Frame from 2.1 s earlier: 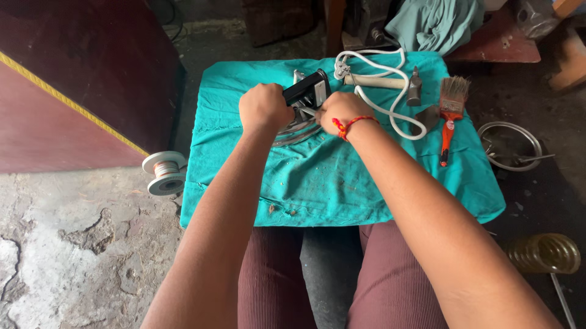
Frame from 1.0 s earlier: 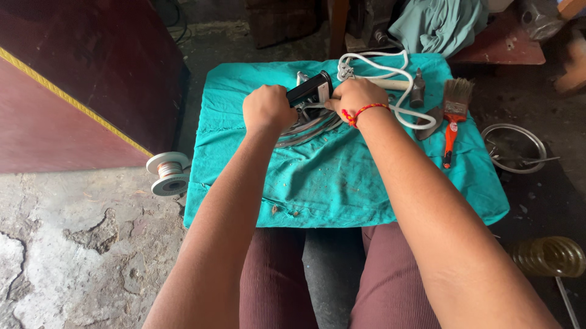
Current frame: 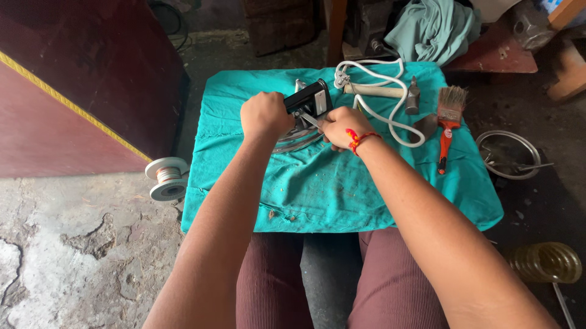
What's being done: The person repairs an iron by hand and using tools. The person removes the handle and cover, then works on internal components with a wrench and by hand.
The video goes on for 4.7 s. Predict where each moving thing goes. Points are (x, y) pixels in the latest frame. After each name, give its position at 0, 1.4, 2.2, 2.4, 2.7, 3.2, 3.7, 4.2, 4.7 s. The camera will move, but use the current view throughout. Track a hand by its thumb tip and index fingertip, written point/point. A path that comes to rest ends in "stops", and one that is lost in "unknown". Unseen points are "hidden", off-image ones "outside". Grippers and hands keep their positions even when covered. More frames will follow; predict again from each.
steel ring wrench: (316, 122) (314, 125) (322, 115) (320, 115) (321, 114) (317, 114) (320, 155) (322, 149) (312, 117)
right hand: (320, 121)/(321, 133) (318, 125)/(316, 131) (322, 112)/(338, 119) (324, 111)/(337, 117) (323, 109)/(330, 113) (319, 110)/(330, 120) (308, 134)/(308, 145) (314, 134)/(312, 147) (316, 131)/(319, 143)

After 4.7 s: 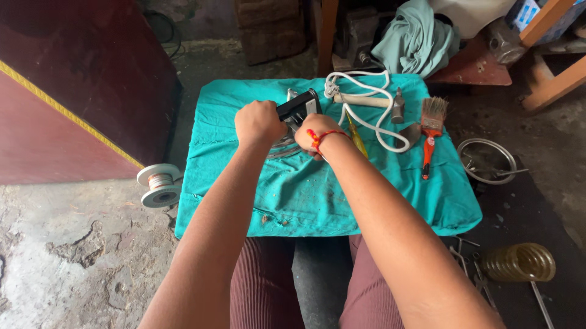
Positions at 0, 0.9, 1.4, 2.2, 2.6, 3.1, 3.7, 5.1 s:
steel ring wrench: (299, 122) (305, 126) (310, 121) (313, 120) (310, 154) (295, 162) (300, 161) (305, 126)
right hand: (303, 135)/(306, 146) (314, 128)/(310, 131) (314, 119)/(320, 123) (317, 118)/(324, 121) (299, 136)/(300, 144) (288, 135)/(289, 141) (293, 140)/(292, 142) (311, 128)/(320, 140)

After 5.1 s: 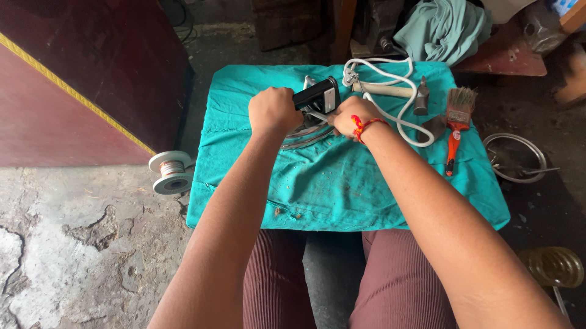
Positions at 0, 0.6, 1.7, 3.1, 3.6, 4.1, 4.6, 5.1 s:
steel ring wrench: (323, 117) (330, 111) (394, 129) (394, 129) (394, 129) (394, 129) (394, 129) (401, 138)
left hand: (292, 115)/(289, 108) (295, 116)/(290, 108) (302, 115)/(305, 83) (304, 119)/(301, 124) (303, 118)/(300, 121) (304, 119)/(299, 124) (306, 106)/(303, 103) (307, 84)/(287, 108)
right hand: (329, 119)/(337, 132) (334, 110)/(337, 107) (323, 114)/(333, 77) (321, 122)/(337, 82) (322, 122)/(337, 82) (322, 122)/(337, 82) (323, 121)/(339, 86) (359, 117)/(357, 96)

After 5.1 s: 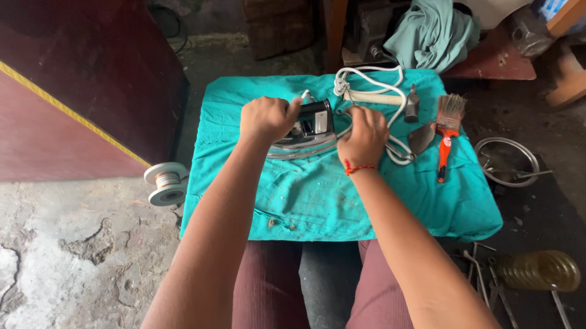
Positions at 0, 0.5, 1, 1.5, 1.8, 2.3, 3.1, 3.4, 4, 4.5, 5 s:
steel ring wrench: (393, 150) (370, 130) (369, 136) (361, 135) (364, 132) (368, 146) (315, 159) (304, 162) (312, 150) (326, 140) (303, 168)
left hand: (299, 99)/(280, 121) (311, 116)/(282, 124) (309, 117)/(281, 121) (306, 115)/(280, 119) (306, 116)/(279, 120) (314, 117)/(280, 128) (311, 115)/(277, 127) stops
right hand: (351, 129)/(349, 110) (372, 135)/(379, 131) (377, 144)/(378, 137) (371, 143)/(373, 137) (374, 141)/(376, 136) (377, 145)/(375, 142) (312, 150)/(310, 157) (302, 150)/(297, 157) (317, 151)/(315, 158) (333, 142)/(333, 150) (300, 162)/(300, 166)

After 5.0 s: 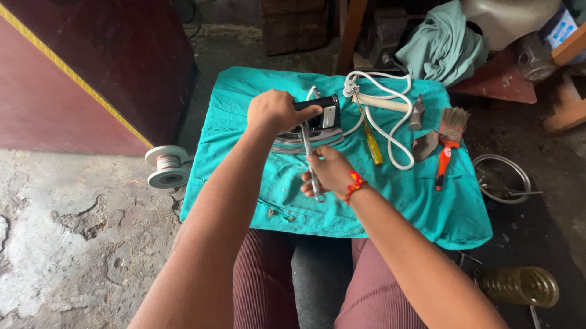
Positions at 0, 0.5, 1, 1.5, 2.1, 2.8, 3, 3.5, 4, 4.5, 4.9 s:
steel ring wrench: (310, 162) (284, 159) (306, 158) (342, 132) (338, 140) (295, 162) (289, 161) (322, 156) (340, 133) (337, 132) (322, 159)
right hand: (308, 156)/(307, 161) (287, 145)/(283, 146) (302, 154)/(300, 155) (347, 133)/(349, 135) (340, 141)/(339, 150) (292, 152)/(291, 155) (289, 149)/(286, 152) (317, 154)/(313, 157) (344, 137)/(347, 136) (342, 138)/(352, 144) (318, 158)/(317, 163)

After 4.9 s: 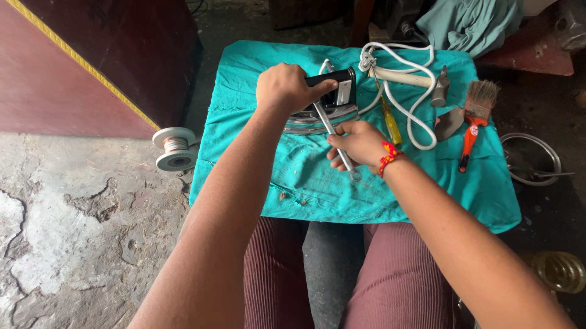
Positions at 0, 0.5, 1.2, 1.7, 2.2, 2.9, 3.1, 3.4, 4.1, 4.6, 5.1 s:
steel ring wrench: (334, 138) (327, 138) (362, 101) (411, 114) (405, 115) (408, 116) (407, 116) (407, 116) (408, 116) (433, 126) (433, 126)
left hand: (337, 87)/(299, 98) (338, 87)/(300, 99) (340, 87)/(300, 98) (316, 106)/(315, 94) (319, 103)/(315, 111) (316, 108)/(317, 108) (315, 109)/(318, 109) (324, 104)/(323, 107) (325, 104)/(324, 104) (323, 104)/(321, 103) (318, 108)/(316, 107)
right hand: (330, 137)/(329, 143) (320, 135)/(316, 139) (351, 103)/(374, 111) (410, 114)/(418, 113) (411, 114)/(415, 113) (412, 116)/(416, 115) (412, 115)/(416, 115) (412, 116)/(416, 116) (412, 115)/(416, 115) (362, 106)/(359, 84) (344, 99)/(338, 68)

